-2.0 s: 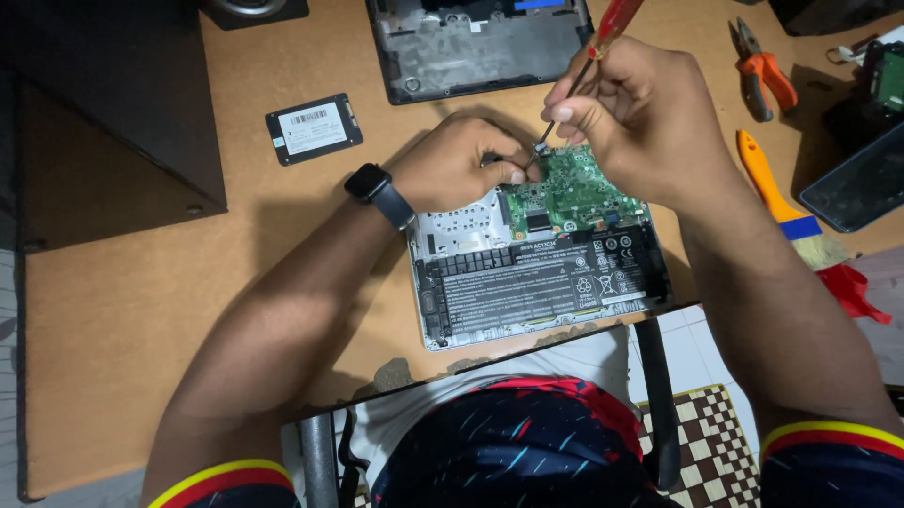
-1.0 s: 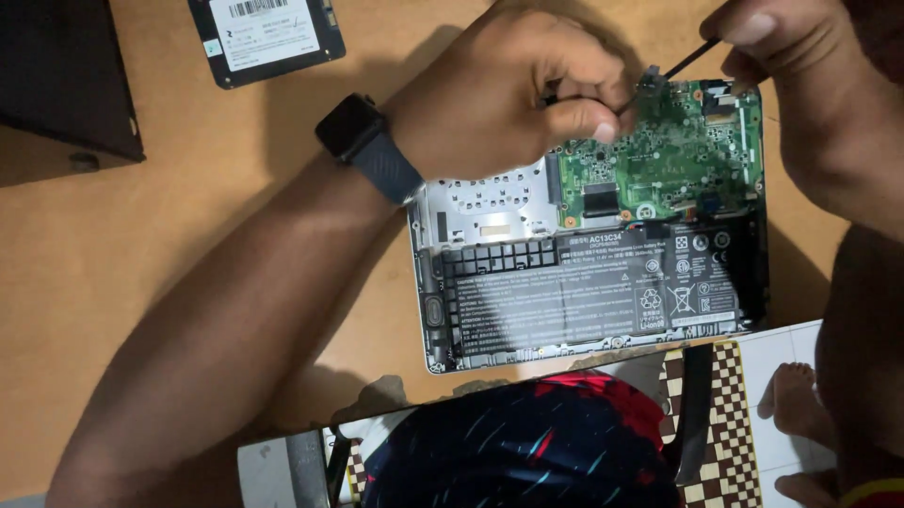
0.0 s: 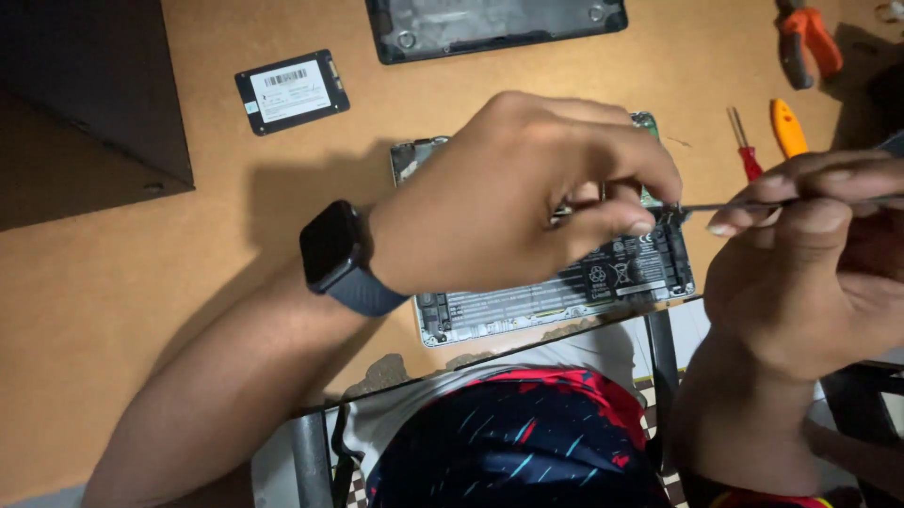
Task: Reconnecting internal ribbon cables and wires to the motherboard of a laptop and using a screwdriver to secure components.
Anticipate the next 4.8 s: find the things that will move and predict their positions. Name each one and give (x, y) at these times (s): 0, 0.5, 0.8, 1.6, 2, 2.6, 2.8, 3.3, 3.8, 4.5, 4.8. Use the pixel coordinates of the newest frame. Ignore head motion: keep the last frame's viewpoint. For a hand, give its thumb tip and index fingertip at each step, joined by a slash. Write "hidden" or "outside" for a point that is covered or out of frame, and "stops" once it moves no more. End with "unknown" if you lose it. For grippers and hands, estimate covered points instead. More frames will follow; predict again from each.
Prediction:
long red-handled screwdriver: (826, 202) (875, 221) (862, 217) (813, 233) (761, 286) (760, 305) (758, 305) (772, 329) (775, 349) (761, 308) (750, 299)
left hand: (653, 222)/(669, 207) (668, 251)/(697, 238) (681, 230)/(683, 229) (563, 145)/(583, 155) (528, 265)/(540, 272) (547, 285)/(555, 284) (547, 283)/(556, 286) (542, 291)/(562, 292) (541, 305)/(560, 303) (547, 294)/(566, 291) (547, 288)/(559, 292)
right hand: (824, 194)/(825, 189) (835, 214)/(834, 211) (809, 203)/(822, 204) (817, 220)/(807, 220) (723, 289)/(731, 282) (750, 299)/(755, 297) (746, 303)/(753, 299) (739, 315)/(759, 322) (712, 335)/(722, 343) (696, 308)/(692, 303) (688, 302)/(689, 295)

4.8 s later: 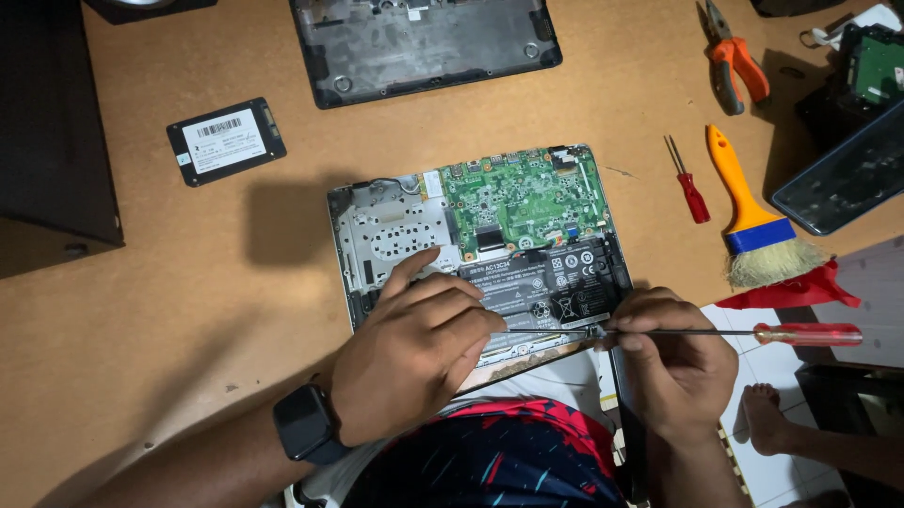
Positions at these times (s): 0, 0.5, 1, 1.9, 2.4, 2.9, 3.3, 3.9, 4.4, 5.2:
long red-handled screwdriver: (685, 332) (688, 322) (713, 295) (742, 70) (738, 68) (741, 65) (746, 59) (741, 56) (753, 52) (744, 56)
left hand: (484, 329)/(497, 333) (486, 325)/(504, 319) (485, 326)/(500, 294) (497, 364)/(508, 316) (496, 361)/(508, 315) stops
right hand: (627, 336)/(629, 328) (634, 321)/(630, 317) (679, 292)/(671, 289) (710, 68)/(705, 93) (705, 65)/(705, 89) (709, 68)/(708, 87) (710, 64)/(711, 88) (698, 64)/(702, 91) (709, 63)/(708, 87) (692, 69)/(697, 95)

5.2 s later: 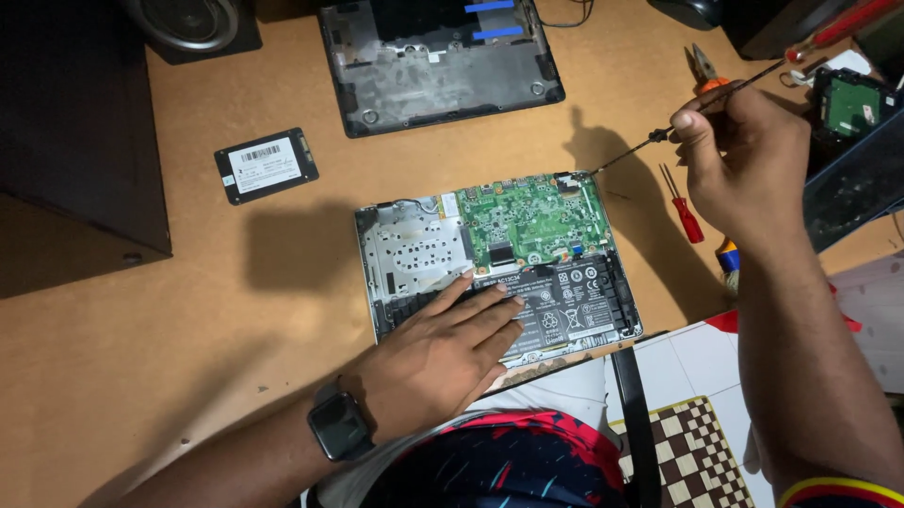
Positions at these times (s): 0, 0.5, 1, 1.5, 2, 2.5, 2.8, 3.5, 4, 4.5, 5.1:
long red-handled screwdriver: (725, 96) (720, 96) (695, 106) (707, 87) (676, 73) (668, 78) (659, 85) (675, 88) (827, 171) (861, 316) (799, 337)
left hand: (502, 367)/(520, 324) (506, 369)/(523, 331) (517, 332)/(546, 313) (654, 142)/(659, 125) (644, 116)/(645, 123) (658, 101)/(669, 99) (668, 109)/(665, 98) (602, 125)/(618, 98) (626, 277)/(658, 212) (623, 321)/(668, 299) (599, 333)/(675, 321)
right hand: (680, 107)/(686, 128) (678, 105)/(686, 127) (643, 111)/(669, 135) (636, 97)/(683, 152) (663, 74)/(666, 81) (673, 52)/(668, 55) (640, 62)/(667, 84) (644, 83)/(666, 88) (716, 168)/(742, 194) (780, 325)/(776, 297) (726, 333)/(724, 316)

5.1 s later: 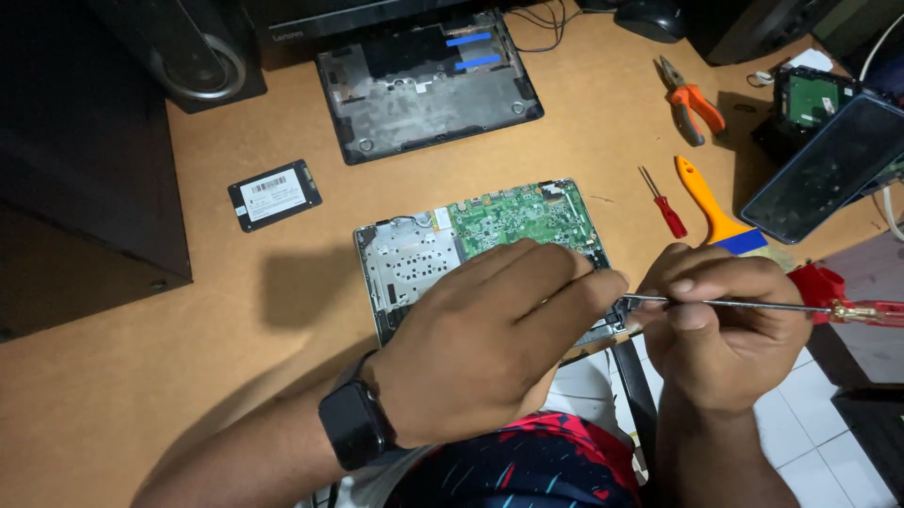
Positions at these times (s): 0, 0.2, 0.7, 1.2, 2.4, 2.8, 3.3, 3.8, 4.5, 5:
long red-handled screwdriver: (749, 303) (745, 306) (737, 320) (730, 319) (729, 175) (682, 168) stops
left hand: (561, 309)/(620, 290) (607, 324)/(617, 297) (607, 320)/(608, 300) (598, 316)/(612, 297) (362, 255)/(369, 237) (363, 267)/(367, 242) (372, 278)/(372, 241) (373, 266)/(368, 241) stops
right hand: (683, 305)/(685, 292) (680, 308)/(682, 295) (671, 316)/(673, 305) (663, 316)/(669, 303) (724, 179)/(717, 184) (691, 155)/(682, 168) (687, 162)/(687, 171) (691, 163)/(692, 174) (699, 167)/(693, 177) (690, 160)/(693, 172)

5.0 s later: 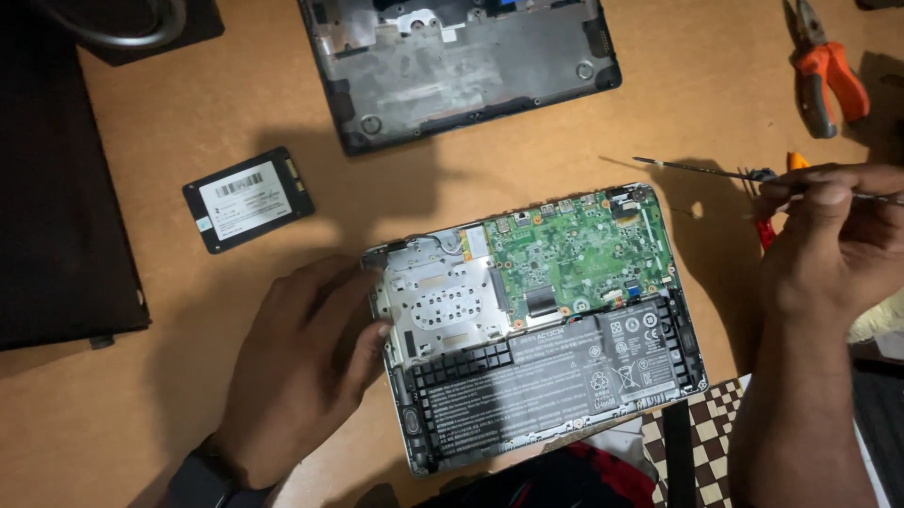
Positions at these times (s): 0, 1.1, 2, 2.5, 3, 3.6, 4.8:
long red-handled screwdriver: (816, 186) (838, 189) (853, 115) (842, 175) (841, 175) (848, 177) (829, 165)
left hand: (382, 325)/(376, 277) (409, 339)/(416, 285) (621, 209)/(643, 176) (675, 227)/(694, 200) (682, 231)/(681, 207) (668, 230)/(683, 221) (638, 177)/(649, 170)
right hand: (832, 183)/(821, 190) (838, 176)/(823, 185) (762, 131)/(744, 132) (734, 203)/(715, 186) (737, 201)/(717, 186) (738, 204)/(715, 190) (740, 186)/(720, 174)

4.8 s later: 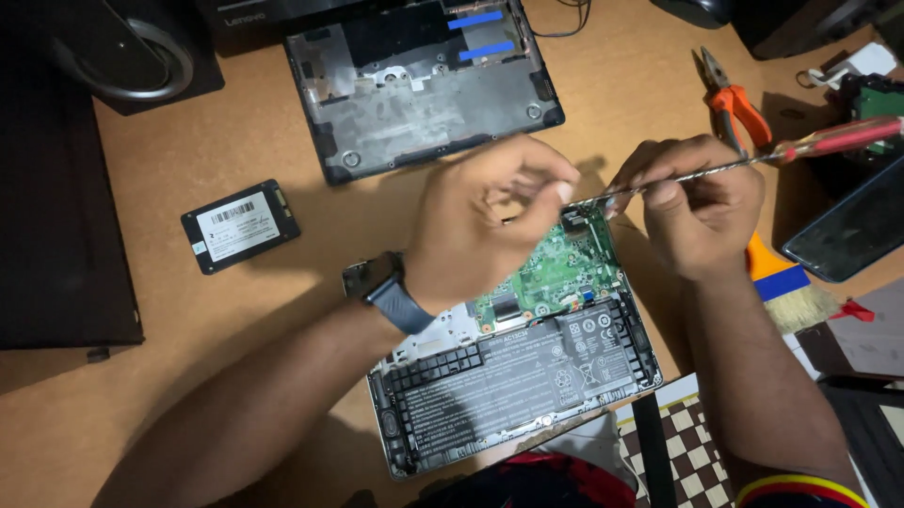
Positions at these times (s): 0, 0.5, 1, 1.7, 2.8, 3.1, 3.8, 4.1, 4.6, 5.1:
long red-handled screwdriver: (713, 171) (754, 144) (754, 146) (741, 149) (741, 136) (740, 137) (665, 117) (651, 106) (654, 112) (661, 119)
left hand: (565, 184)/(574, 179) (529, 172)/(547, 176) (530, 174)/(543, 177) (526, 172)/(543, 173) (538, 182)/(546, 179) (538, 180)/(547, 181) (538, 206)/(574, 213) (524, 213)/(571, 212) (532, 208)/(569, 211) (552, 216)/(563, 215)
right hand: (649, 190)/(639, 184) (724, 143)/(712, 137) (722, 146)/(714, 140) (705, 157)/(702, 142) (718, 137)/(706, 133) (716, 138)/(704, 134) (625, 130)/(640, 142) (607, 124)/(639, 141) (612, 128)/(637, 144) (618, 136)/(644, 149)

